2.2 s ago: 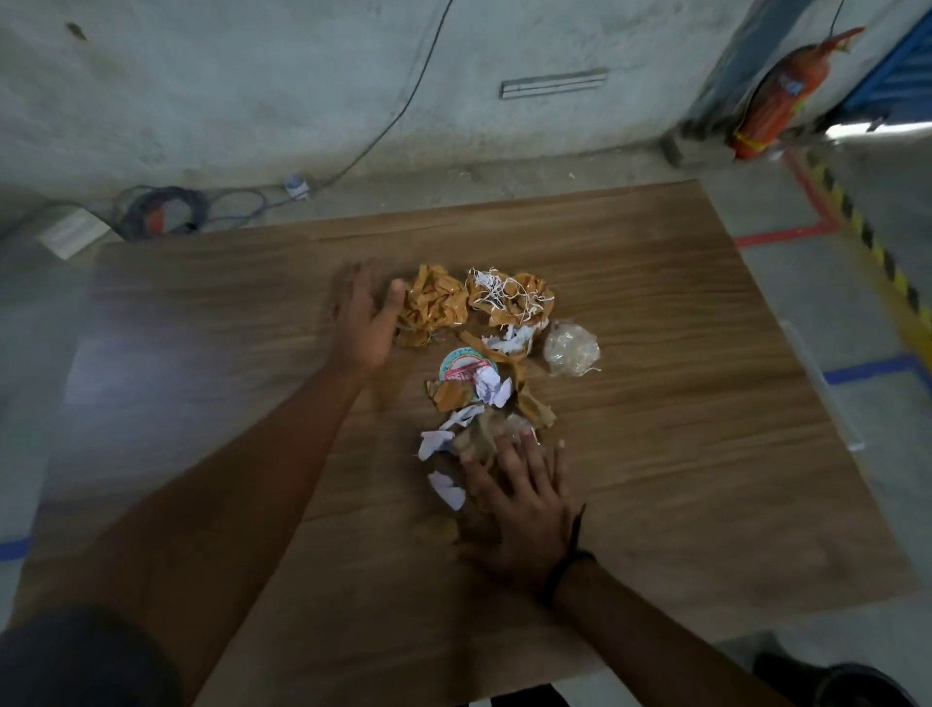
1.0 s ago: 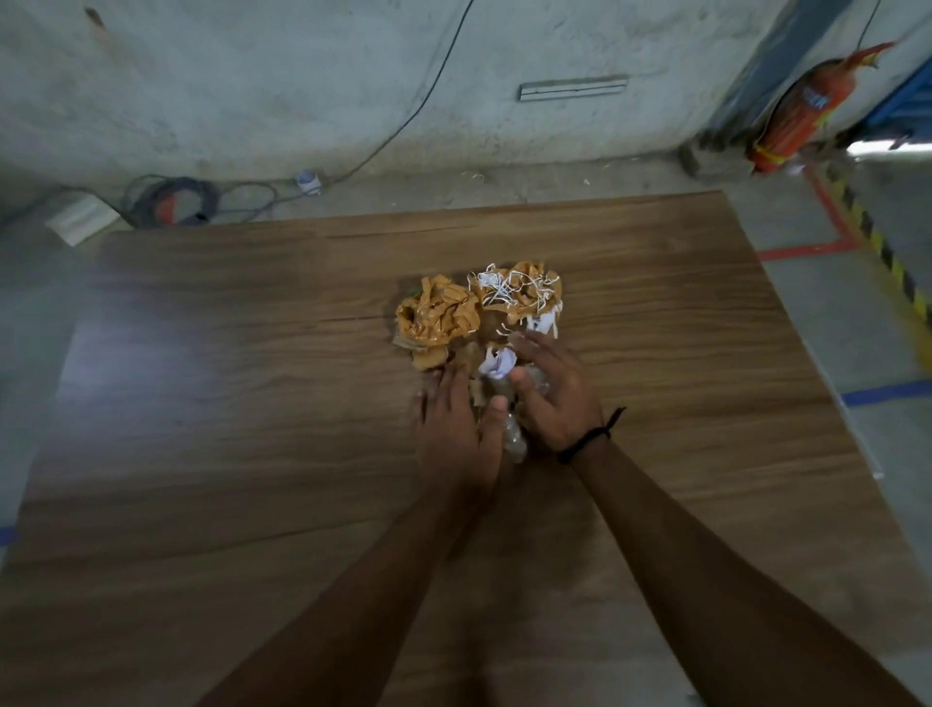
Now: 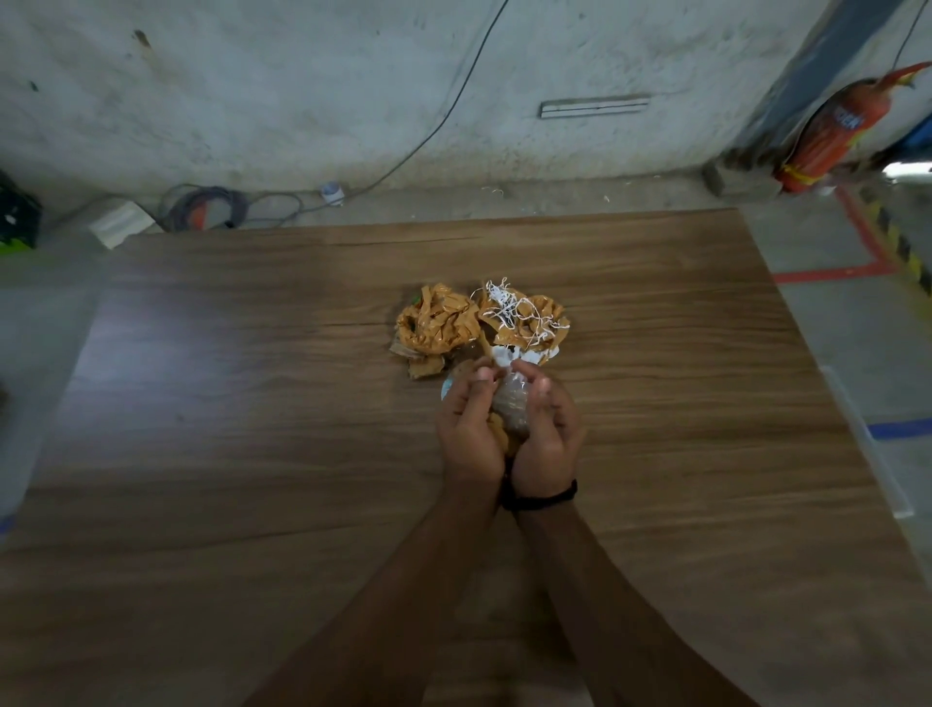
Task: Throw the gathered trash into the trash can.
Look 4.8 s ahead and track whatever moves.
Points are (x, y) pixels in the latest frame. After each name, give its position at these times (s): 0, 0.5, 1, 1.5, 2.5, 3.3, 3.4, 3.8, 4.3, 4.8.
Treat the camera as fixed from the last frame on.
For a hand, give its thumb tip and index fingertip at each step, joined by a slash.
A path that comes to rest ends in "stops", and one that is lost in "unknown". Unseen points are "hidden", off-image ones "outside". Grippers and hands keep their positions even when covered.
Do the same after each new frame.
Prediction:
bunch of paper scraps and clear plastic: (507, 405) (563, 379) outside outside outside outside stops
left hand: (486, 373)/(498, 368) (549, 338)/(564, 331) outside outside outside outside outside outside outside (381, 384)/(413, 347)
right hand: (542, 373)/(516, 365) (595, 343)/(565, 329) outside outside outside outside outside outside outside (756, 491)/(763, 394)

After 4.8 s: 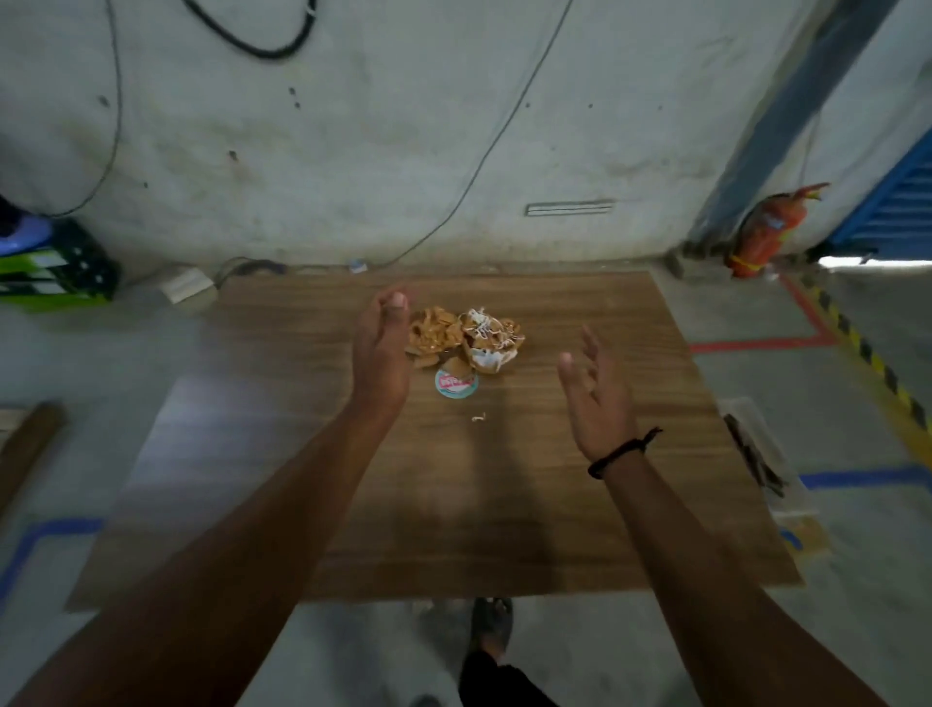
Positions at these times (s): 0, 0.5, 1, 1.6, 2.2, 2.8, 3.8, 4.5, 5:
bunch of crumpled brown tape with white shreds: (465, 338) (465, 338) (459, 333) (460, 330) (460, 320) (676, 427) outside outside outside
left hand: (401, 297)/(414, 292) (405, 320)/(406, 315) (404, 304)/(397, 301) (441, 320)/(459, 324) (451, 302)/(463, 312) (670, 416)/(685, 415) outside outside outside
right hand: (562, 354)/(583, 329) (464, 407)/(496, 337) (497, 311)/(514, 301) (470, 314)/(465, 317) (467, 309)/(455, 308) (693, 419)/(667, 410) outside outside outside

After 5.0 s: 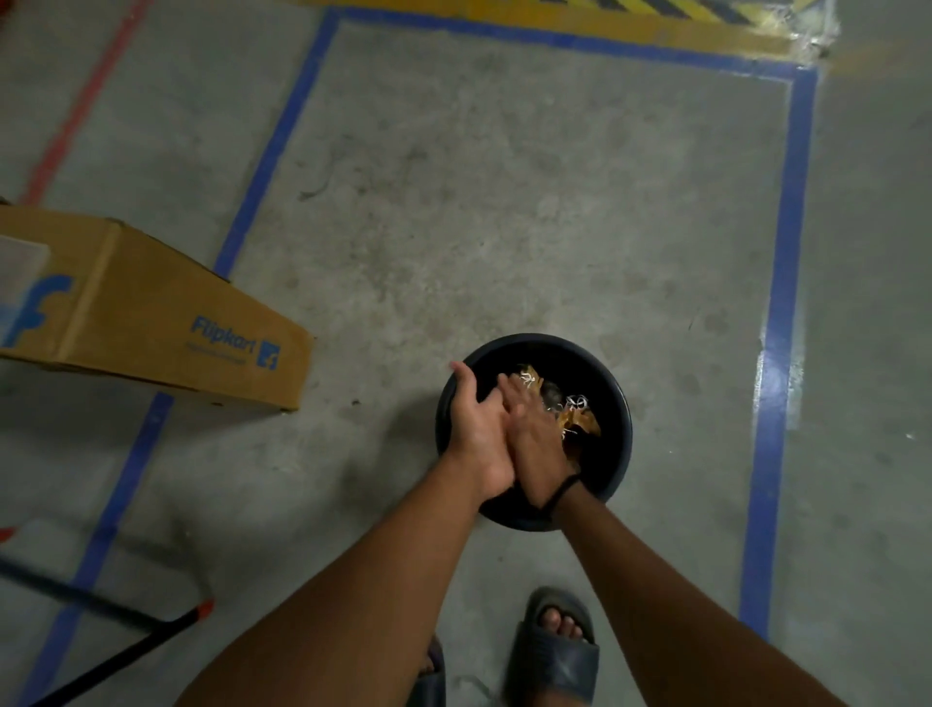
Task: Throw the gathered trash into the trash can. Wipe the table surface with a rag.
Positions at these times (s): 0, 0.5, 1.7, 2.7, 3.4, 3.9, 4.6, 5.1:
left hand: (465, 355)/(522, 378) (406, 288)/(498, 330) unknown
right hand: (505, 410)/(504, 382) (549, 368)/(546, 366) unknown

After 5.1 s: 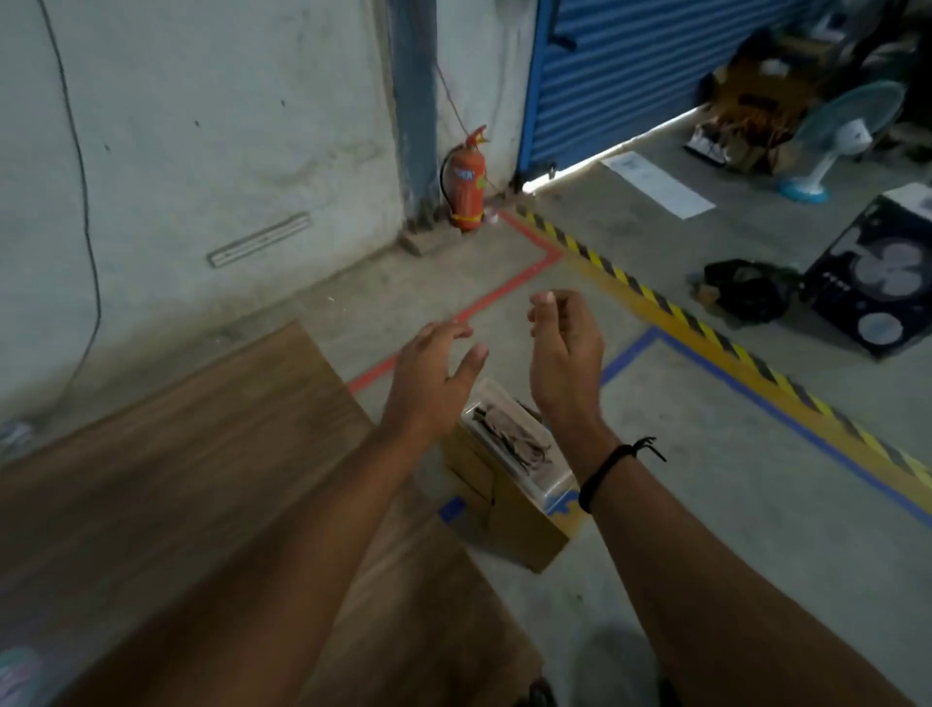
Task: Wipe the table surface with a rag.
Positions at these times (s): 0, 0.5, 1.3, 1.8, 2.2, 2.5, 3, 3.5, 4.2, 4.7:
grey-brown rag: (513, 439) (500, 426) (494, 396) (417, 398) (431, 414) (372, 420) (404, 456) (326, 549) (226, 524) (279, 475)
left hand: (487, 342)/(475, 336) (451, 413)/(431, 399) (453, 417)/(431, 404) (336, 439)/(295, 416) (350, 455)/(328, 441) (329, 463)/(312, 439) (285, 495)/(283, 462) (189, 584)/(191, 528) (59, 600)/(65, 560) (149, 619)/(144, 560)
right hand: (548, 293)/(532, 308) (486, 419)/(489, 422) (504, 391)/(505, 391) (404, 373)/(417, 373) (416, 412)/(435, 414) (372, 440)/(373, 429) (391, 499)/(373, 478) (303, 614)/(280, 563) (209, 581)/(184, 534) (237, 521)/(228, 491)

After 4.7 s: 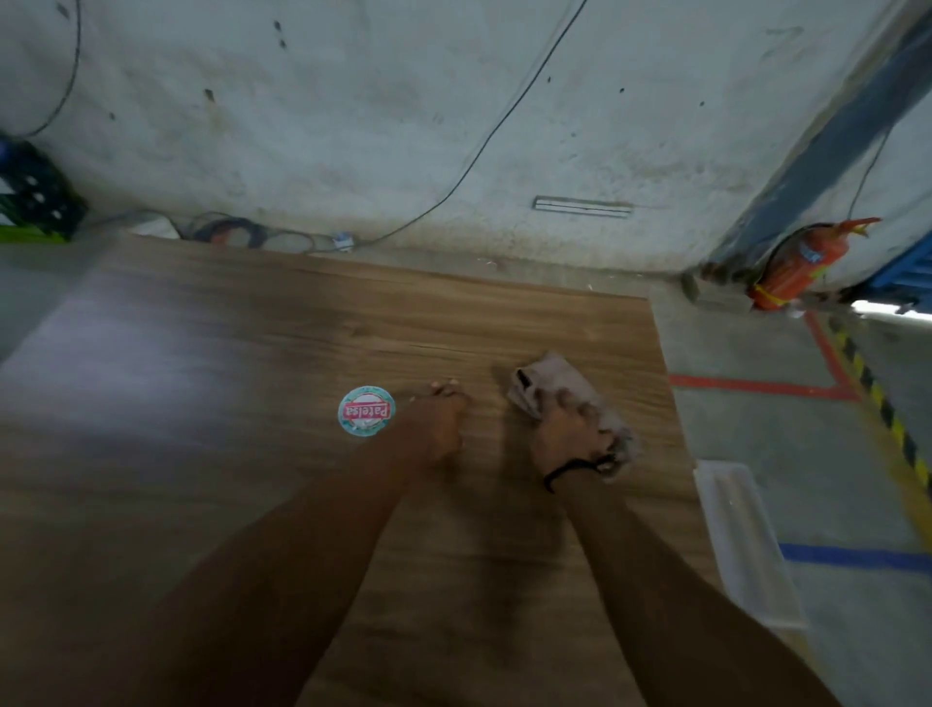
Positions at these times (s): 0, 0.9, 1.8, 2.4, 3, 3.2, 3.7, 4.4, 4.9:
grey-brown rag: (568, 408) (492, 348) (549, 301) (538, 298) (271, 278) (222, 263) (103, 288) (245, 297) (267, 298)
left hand: (456, 439)/(467, 395) (458, 449)/(465, 394) (457, 446)/(469, 392) (394, 391)/(400, 358) (120, 379)/(126, 347) (101, 395)/(107, 364) (100, 397)/(106, 364) (170, 423)/(162, 385) (179, 428)/(172, 390)
right hand: (545, 421)/(544, 393) (500, 373)/(479, 334) (552, 318)/(534, 287) (518, 309)/(525, 290) (231, 291)/(258, 274) (184, 274)/(215, 260) (93, 312)/(74, 297) (220, 323)/(219, 298) (269, 316)/(248, 284)

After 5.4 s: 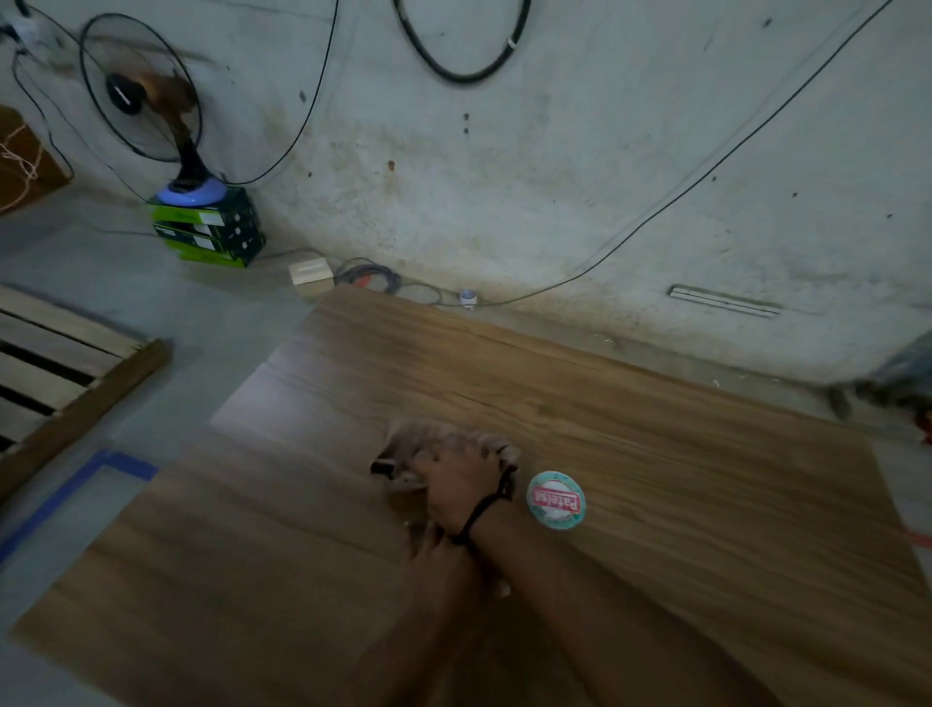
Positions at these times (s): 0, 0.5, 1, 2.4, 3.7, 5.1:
grey-brown rag: (444, 453) (587, 424) (631, 440) (632, 545) outside outside
left hand: (507, 578)/(495, 528) (505, 584)/(476, 503) (596, 649)/(571, 556) (654, 679)/(623, 588) outside outside/(330, 673)
right hand: (423, 478)/(411, 461) (561, 456)/(553, 417) (634, 471)/(613, 420) (646, 572)/(611, 526) outside outside

